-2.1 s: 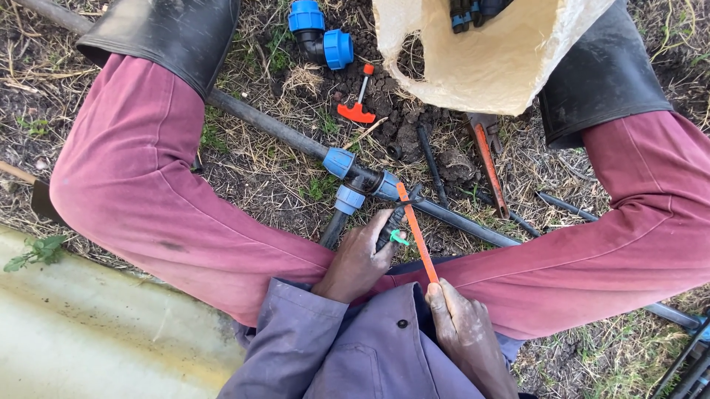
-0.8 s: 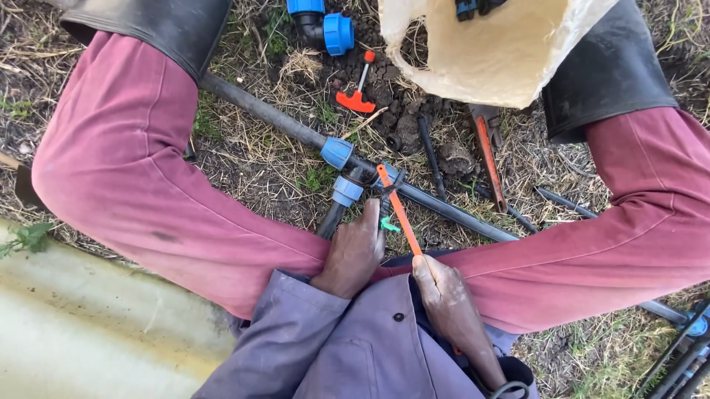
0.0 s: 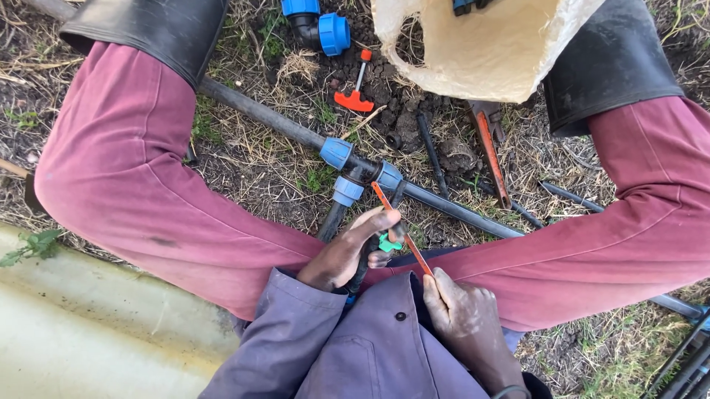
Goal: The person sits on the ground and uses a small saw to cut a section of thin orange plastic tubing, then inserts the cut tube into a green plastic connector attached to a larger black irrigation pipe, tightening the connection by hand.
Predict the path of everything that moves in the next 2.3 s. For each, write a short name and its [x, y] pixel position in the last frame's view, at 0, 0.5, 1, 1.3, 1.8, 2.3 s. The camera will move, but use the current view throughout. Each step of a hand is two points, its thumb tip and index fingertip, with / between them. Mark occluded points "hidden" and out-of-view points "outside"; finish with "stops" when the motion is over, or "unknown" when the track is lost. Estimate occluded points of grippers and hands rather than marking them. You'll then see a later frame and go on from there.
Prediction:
orange hacksaw blade: [405, 234] [414, 230] [413, 226] [409, 220] [413, 225] [407, 219]
black valve with green handle and blue-tipped tube: [379, 242] [403, 255] [397, 247] stops
short black tube piece: [397, 197] [421, 217] [421, 216] stops
left hand: [397, 216]/[395, 227] [416, 244]/[419, 247] [413, 246]/[399, 241] [431, 255]/[391, 233] [414, 250]/[396, 239] [409, 246]/[405, 241]
right hand: [428, 285]/[431, 287] [438, 284]/[439, 301] [434, 280]/[432, 295] [429, 280]/[430, 293] [432, 281]/[432, 300] [428, 273]/[426, 289]

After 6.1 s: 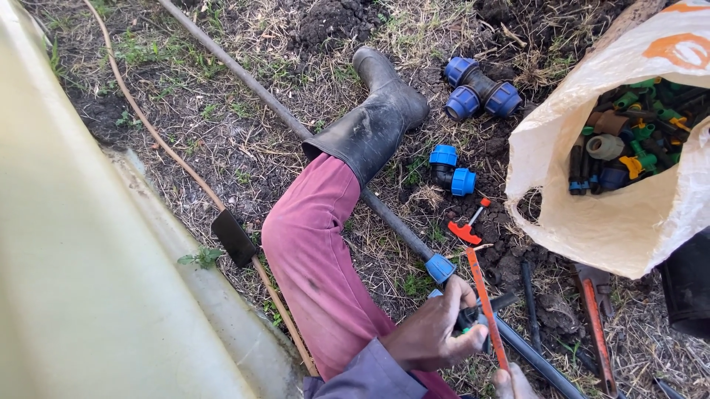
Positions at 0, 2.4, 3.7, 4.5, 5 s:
orange hacksaw blade: [489, 314] [503, 336] [485, 293] [483, 281] [482, 279]
black valve with green handle and blue-tipped tube: [469, 324] [471, 319] [482, 318] [477, 326] [475, 313]
left hand: [482, 329]/[468, 306] [478, 299]/[475, 323] [495, 320]/[481, 346] [481, 306]/[476, 333] [472, 294]/[476, 322]
right hand: [500, 369]/[496, 372] [510, 380]/[500, 374] [502, 360]/[499, 343] [490, 335]/[488, 329] [495, 342]/[493, 330]

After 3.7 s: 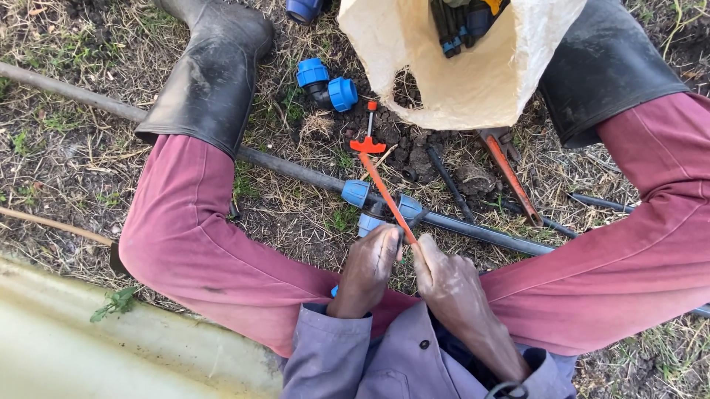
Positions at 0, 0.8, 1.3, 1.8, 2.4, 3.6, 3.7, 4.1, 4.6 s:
orange hacksaw blade: [390, 203] [380, 194] [381, 192] [384, 200] [384, 195] [394, 214] [395, 214] [383, 208] [386, 196]
black valve with green handle and blue-tipped tube: [386, 235] [386, 243] [380, 231] [384, 230] [394, 242] [392, 242] [393, 242] [389, 240] [397, 247]
short black tube piece: hidden [404, 208] [398, 202] [398, 201] [413, 212] [409, 212] [411, 213] [403, 208] [415, 220]
left hand: [395, 233]/[396, 259] [381, 223]/[390, 249] [370, 216]/[386, 238] [377, 220]/[387, 239] [390, 230]/[399, 246] [393, 245]/[388, 255] [394, 247]/[388, 259] [388, 245]/[380, 258] [401, 248]/[391, 259]
right hand: [425, 258]/[418, 243] [405, 242]/[401, 237] [413, 245]/[407, 236] [409, 248]/[410, 242] [404, 240]/[404, 237] [424, 265]/[427, 268] [427, 269]/[425, 268] [411, 254]/[414, 250] [408, 247]/[407, 239]

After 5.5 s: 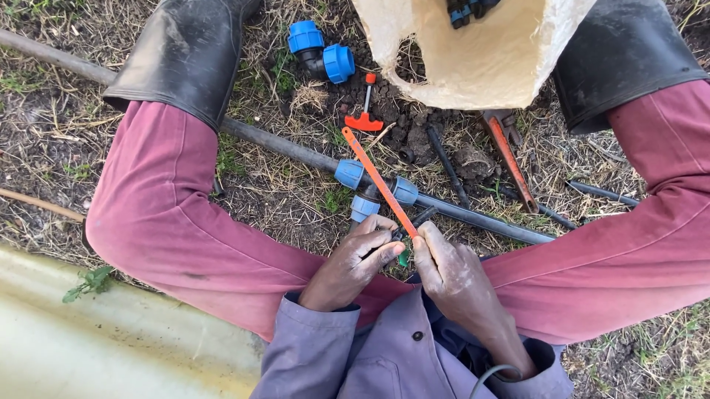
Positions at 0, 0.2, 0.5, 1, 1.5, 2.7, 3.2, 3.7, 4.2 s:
orange hacksaw blade: [383, 187] [385, 188] [383, 194] [387, 202] [374, 190] [383, 200] [383, 188] [445, 182] [435, 182]
black valve with green handle and blue-tipped tube: [398, 245] [391, 235] [384, 229] [388, 229] [382, 228] [385, 225] [397, 233] [408, 247] [403, 240]
short black tube piece: [424, 217] [410, 203] [399, 194] [399, 200] [393, 193] [396, 192] [414, 202] [440, 229] [429, 228]
left hand: [401, 245]/[386, 264] [387, 232]/[385, 259] [376, 221]/[374, 247] [384, 224]/[388, 236] [374, 222]/[385, 233] [377, 221]/[386, 228] [390, 226]/[401, 237] [417, 262]/[407, 263] [419, 246]/[395, 266]
right hand: [429, 251]/[419, 238] [417, 250]/[418, 259] [413, 251]/[413, 254] [422, 262]/[417, 257] [402, 247]/[392, 231] [406, 247]/[411, 255] [410, 238]/[410, 253] [419, 219]/[434, 240] [420, 208]/[425, 228]

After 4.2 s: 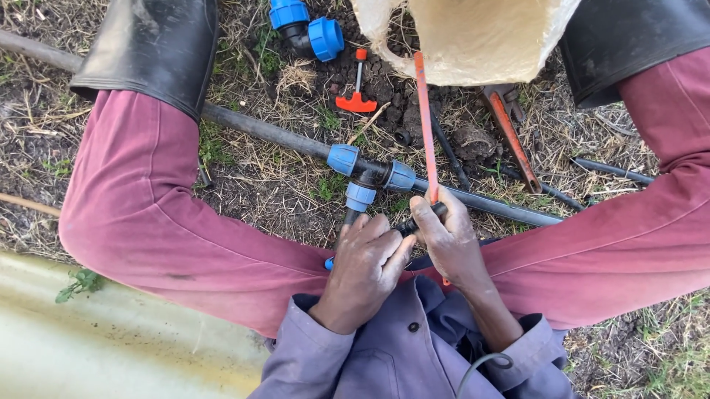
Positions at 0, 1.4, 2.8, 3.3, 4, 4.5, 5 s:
orange hacksaw blade: [430, 168] hidden [416, 147] [434, 134] [390, 139] [401, 150] [452, 143]
black valve with green handle and blue-tipped tube: [397, 233] [395, 243] [337, 201] [339, 200] [344, 203] [333, 200] [390, 222]
short black tube piece: [425, 217] [397, 218] [421, 196] [444, 180] [363, 132] stops
left hand: [414, 239]/[389, 260] [383, 227]/[387, 249] [310, 178]/[330, 165] [309, 178]/[325, 168] [316, 182]/[329, 170] [317, 191]/[315, 173] [397, 235]/[378, 187]
right hand: [416, 197]/[421, 218] [390, 197]/[387, 197] [403, 205]/[415, 208] [427, 194]/[444, 196] [378, 212]/[389, 216] [395, 213]/[414, 218] [471, 216]/[473, 203]

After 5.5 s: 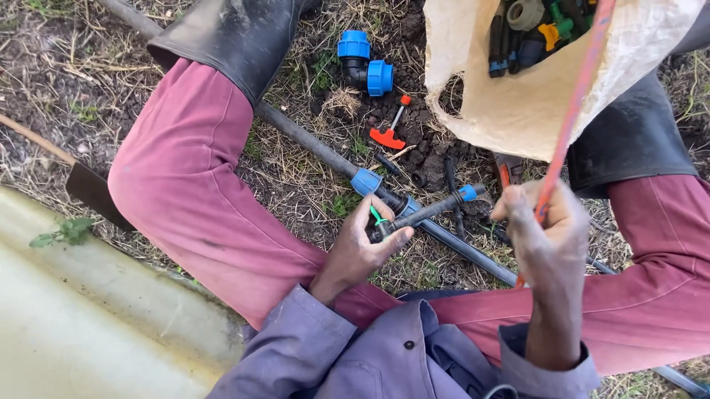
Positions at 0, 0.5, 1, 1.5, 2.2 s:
orange hacksaw blade: [564, 139] [389, 191] [395, 190] [418, 189] [399, 203]
black valve with green handle and blue-tipped tube: [408, 219] [388, 194] stops
left hand: [412, 233]/[389, 226] [372, 197]/[372, 204] [401, 218]/[397, 201] [400, 219]/[396, 219] [392, 208]/[392, 227]
right hand: [506, 191]/[504, 218] [408, 254]/[400, 258] [413, 244]/[409, 253] [439, 248]/[423, 241] [425, 268]/[423, 259]

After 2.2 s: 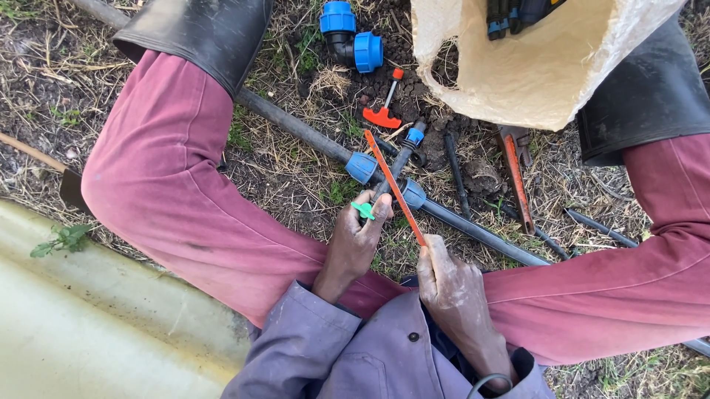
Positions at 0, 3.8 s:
orange hacksaw blade: [397, 192] [423, 180]
black valve with green handle and blue-tipped tube: [382, 188] [369, 201]
left hand: [387, 200]/[390, 220] [387, 225]/[377, 222]
right hand: [429, 259]/[426, 249] [452, 263]/[452, 256]

